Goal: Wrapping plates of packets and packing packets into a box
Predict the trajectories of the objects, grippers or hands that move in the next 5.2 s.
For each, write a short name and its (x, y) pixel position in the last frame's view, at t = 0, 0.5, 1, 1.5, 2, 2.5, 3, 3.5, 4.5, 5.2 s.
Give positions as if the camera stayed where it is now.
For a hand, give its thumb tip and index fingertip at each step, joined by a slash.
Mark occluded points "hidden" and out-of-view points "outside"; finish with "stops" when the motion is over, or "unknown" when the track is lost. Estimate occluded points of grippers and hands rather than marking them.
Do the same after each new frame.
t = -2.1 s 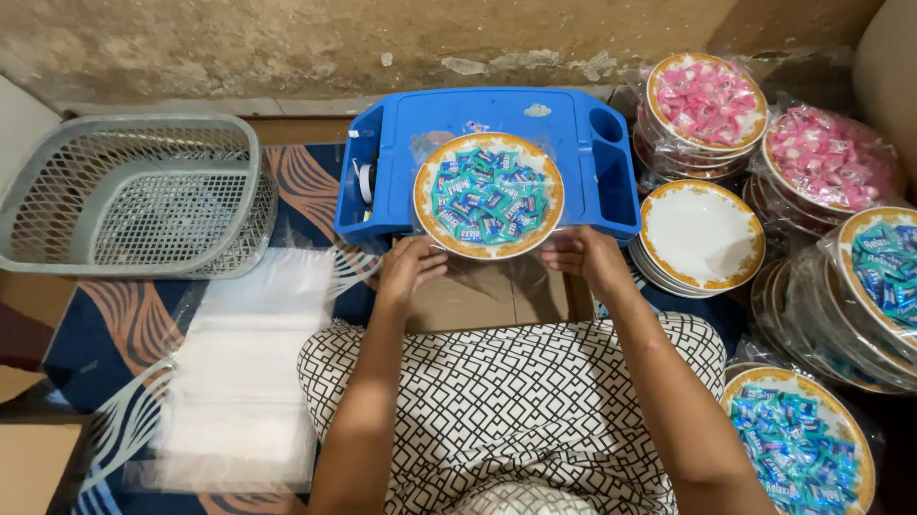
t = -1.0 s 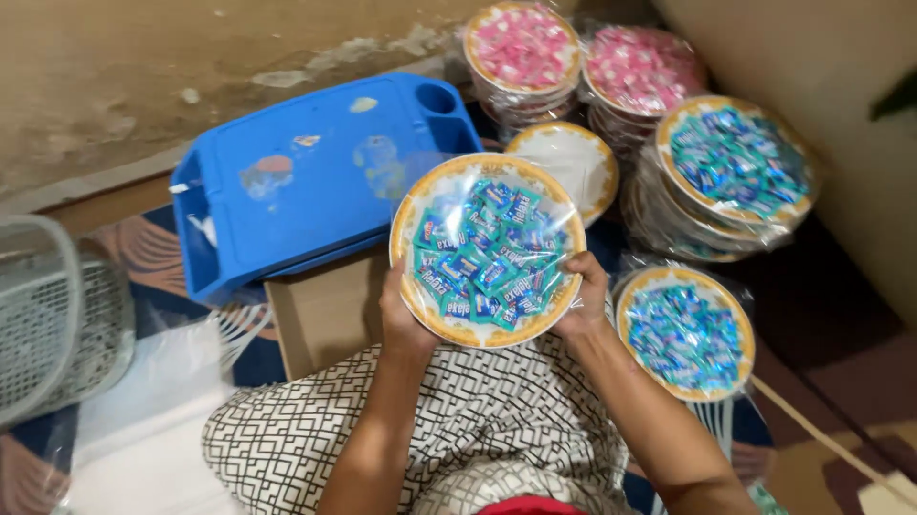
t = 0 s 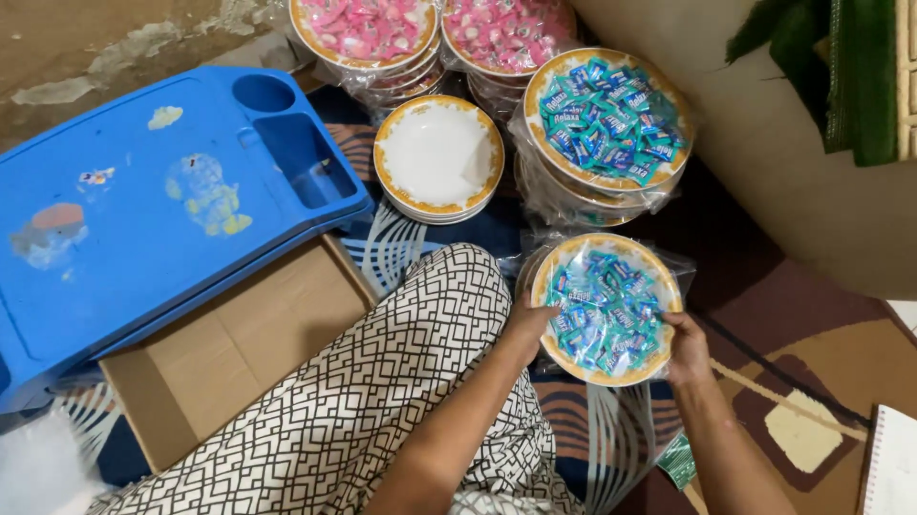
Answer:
wrapped plate of teal candy packets: (605, 309) (596, 303) (539, 308) stops
empty white plate with orange rim: (438, 154) (438, 154) (434, 156) (441, 164) (262, 101) (174, 198) (118, 215) stops
clear plastic bag: hidden hidden hidden hidden hidden hidden hidden outside outside (119, 177)
left hand: (567, 313)/(550, 294) (537, 257)/(521, 215) (420, 203)/(398, 188) (417, 196)/(395, 182) (251, 204)/(174, 175) (172, 273)/(104, 264) (81, 305)/(19, 296) outside outside (58, 343)/(17, 321)
right hand: (659, 310)/(645, 304) (652, 265)/(662, 246) (465, 190)/(487, 195) (481, 187)/(501, 177) (327, 156)/(366, 116) (224, 222)/(253, 181) (155, 240)/(150, 205) outside outside (184, 189)/(204, 184)

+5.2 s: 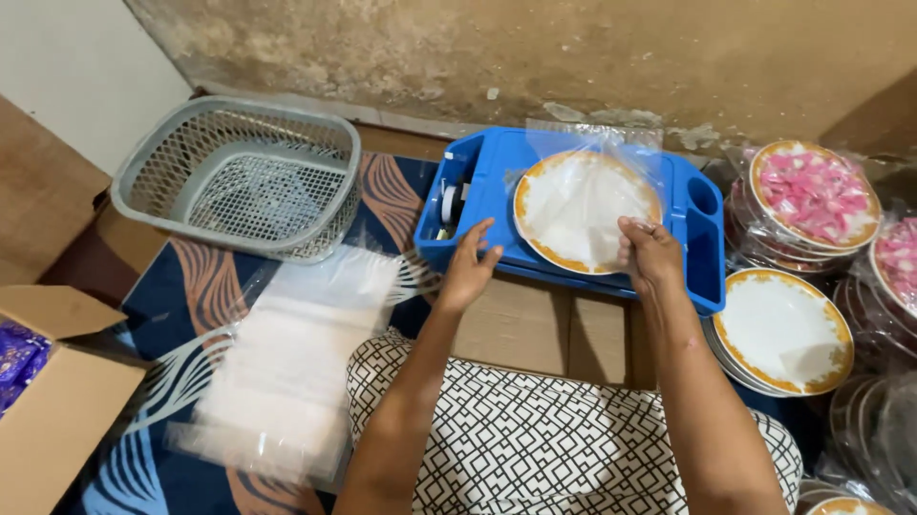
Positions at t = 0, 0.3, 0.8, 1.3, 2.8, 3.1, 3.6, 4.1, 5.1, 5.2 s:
empty white plate with orange rim: (587, 212) (587, 212) (587, 212) (587, 212) (614, 314) (598, 338) (585, 302) (596, 256) (593, 199) (589, 198)
clear plastic bag: (595, 186) (588, 200) (611, 121) (576, 194) (576, 185) (577, 191) (575, 191) (574, 140) stops
left hand: (502, 248)/(492, 219) (537, 236)/(523, 234) (520, 117)/(511, 100) (511, 220)/(501, 223) (525, 186)/(526, 188) (531, 213)/(530, 209) (517, 236)/(519, 225) (519, 245)/(525, 221) (528, 219)/(525, 194) (519, 223)/(517, 195)
right hand: (622, 219)/(633, 225) (628, 231)/(639, 236) (700, 138)/(708, 129) (646, 230)/(668, 230) (686, 326)/(689, 298) (663, 326)/(678, 282) (645, 298)/(648, 260) (656, 278)/(657, 249) (643, 237)/(666, 229) (651, 249)/(674, 235)

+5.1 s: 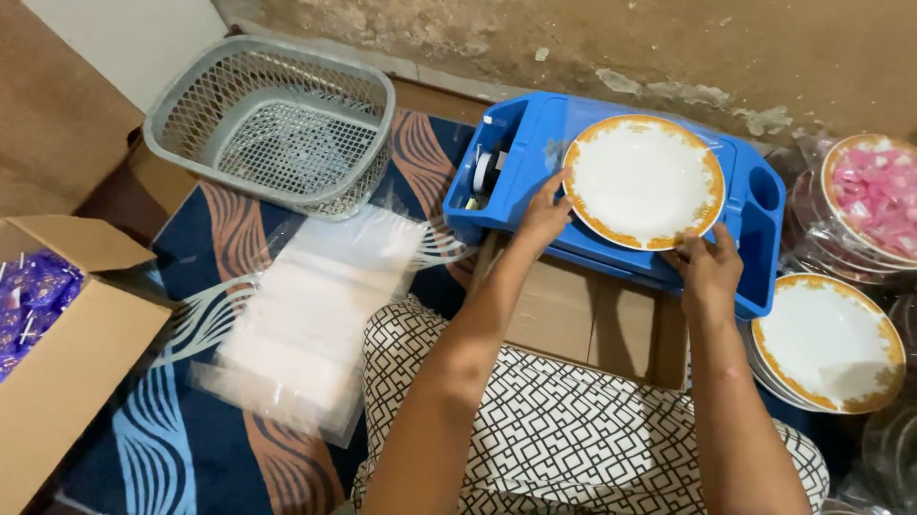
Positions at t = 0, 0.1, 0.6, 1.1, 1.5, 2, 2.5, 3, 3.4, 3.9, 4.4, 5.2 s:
empty white plate with orange rim: (643, 182) (641, 181) (649, 161) (649, 161) (649, 161) (649, 161) (649, 161) (649, 161) (649, 161) hidden hidden hidden
blue plastic lap table: (616, 193) (616, 193) (616, 190) (617, 184) (621, 170) (626, 170) (526, 167) stops
grey plastic basket: (272, 129) (272, 129) (272, 129) (272, 129) (272, 129) (272, 129) (279, 125) (326, 86) (352, 100) (360, 99) stops
long cardboard box of lollipops: (54, 340) (54, 340) (54, 340) (54, 340) (54, 340) (54, 340) (54, 340) (54, 340) (54, 340) (54, 340) outside outside
left hand: (569, 197)/(569, 170) (559, 200)/(560, 170) (513, 233)/(510, 205) (534, 228)/(523, 191) (539, 209)/(528, 173) (429, 182)/(420, 179) (328, 188)/(318, 199) (377, 153)/(367, 158) (398, 175)/(390, 175) (107, 306)/(79, 310) outside (73, 428)/(80, 420)
right hand: (693, 228)/(719, 222) (700, 242)/(729, 229) (674, 286)/(691, 260) (664, 280)/(690, 242) (664, 260)/(691, 223) (672, 251)/(719, 227) (581, 213)/(600, 187) (447, 173)/(455, 143) (448, 180)/(452, 152) (304, 207)/(303, 176) (236, 245)/(233, 217) (245, 256)/(240, 235)

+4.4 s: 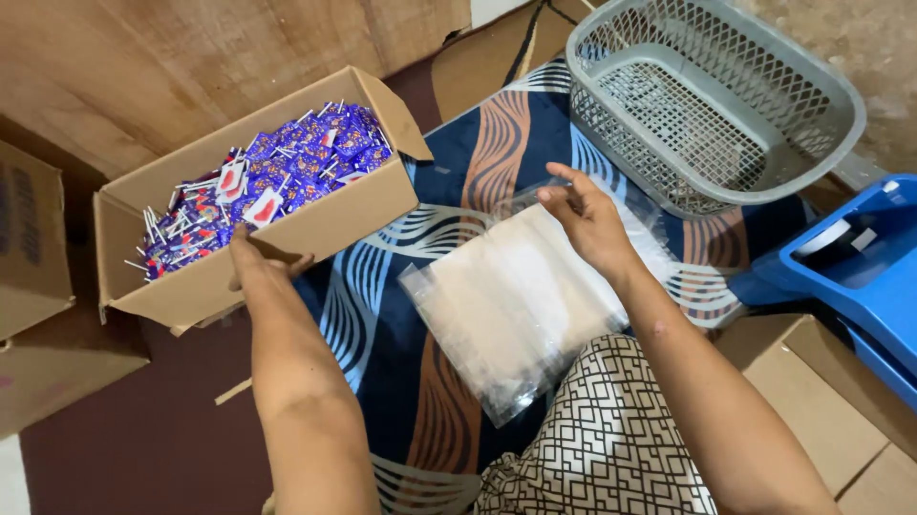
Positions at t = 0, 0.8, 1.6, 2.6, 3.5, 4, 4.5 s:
long cardboard box of lollipops: (258, 200) (266, 220) (265, 225) (357, 205) (455, 184) stops
left hand: (236, 230)/(236, 281) (308, 262)/(310, 257) (243, 293)/(253, 304) (333, 277)/(336, 276) (472, 260)/(470, 267) (523, 180)/(507, 126) (537, 136)/(517, 102)
right hand: (541, 198)/(549, 168) (528, 208)/(531, 184) (393, 222)/(373, 204) (478, 214)/(474, 211) (579, 197)/(582, 183) (522, 189)/(548, 122) (519, 198)/(561, 123)

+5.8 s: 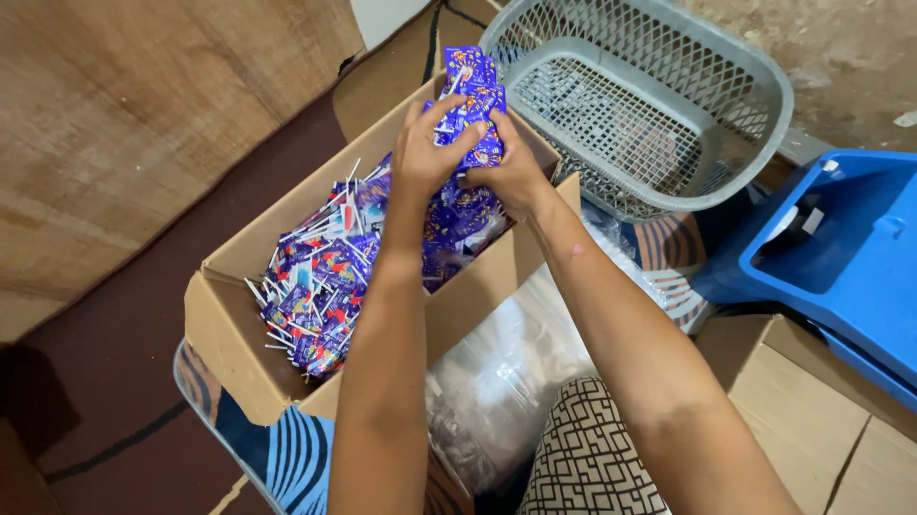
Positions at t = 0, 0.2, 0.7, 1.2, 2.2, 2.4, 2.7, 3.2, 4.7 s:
bunch of purple lollipop packets: (467, 122) (468, 119) (568, 174) (810, 434) (837, 466) stops
left hand: (480, 127)/(466, 98) (485, 112)/(470, 81) (633, 177)/(627, 122) outside (670, 258)/(674, 229) (526, 186)/(513, 153) (463, 176)/(437, 136) (470, 195)/(441, 135) (470, 196)/(452, 148)
right hand: (461, 181)/(479, 108) (459, 171)/(489, 94) (556, 221)/(617, 141) (847, 476)/outside (786, 355)/(804, 313) (623, 251)/(640, 212) (495, 205)/(503, 165) (461, 246)/(481, 160) (467, 253)/(488, 165)

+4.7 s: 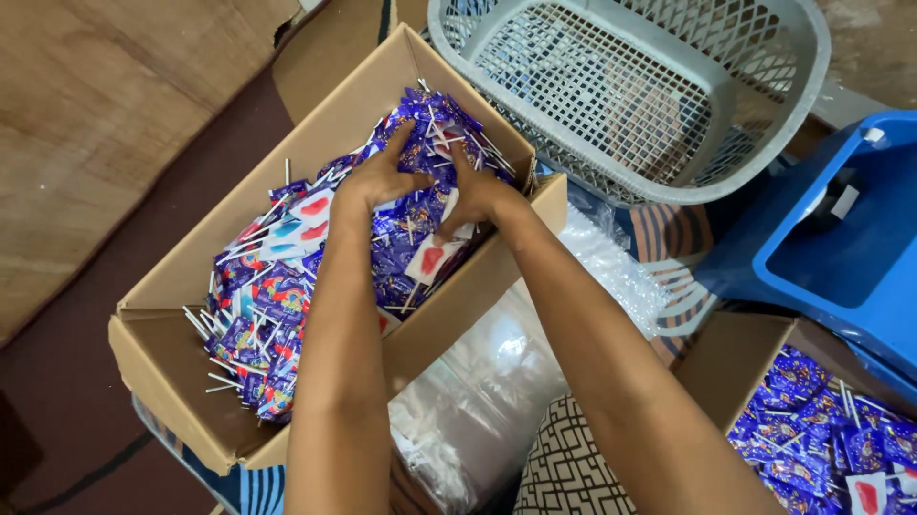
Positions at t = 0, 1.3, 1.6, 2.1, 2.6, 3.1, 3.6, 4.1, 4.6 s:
bunch of purple lollipop packets: (423, 179) (443, 182) outside outside outside outside outside stops
purple lollipop packet: hidden hidden hidden hidden hidden hidden (816, 447) (837, 441) outside
purple lollipop packet: hidden hidden hidden hidden hidden hidden (862, 473) outside outside
left hand: (436, 181)/(413, 123) (408, 145)/outside (647, 266)/(896, 137) outside (822, 453)/(888, 453) (765, 439)/(787, 432) (808, 469)/(837, 470) (791, 444)/(815, 445) outside
right hand: (437, 248)/(457, 140) (434, 197)/(482, 58) (657, 325)/(766, 176) outside outside (866, 486)/(875, 472) (823, 489)/(831, 463) outside outside

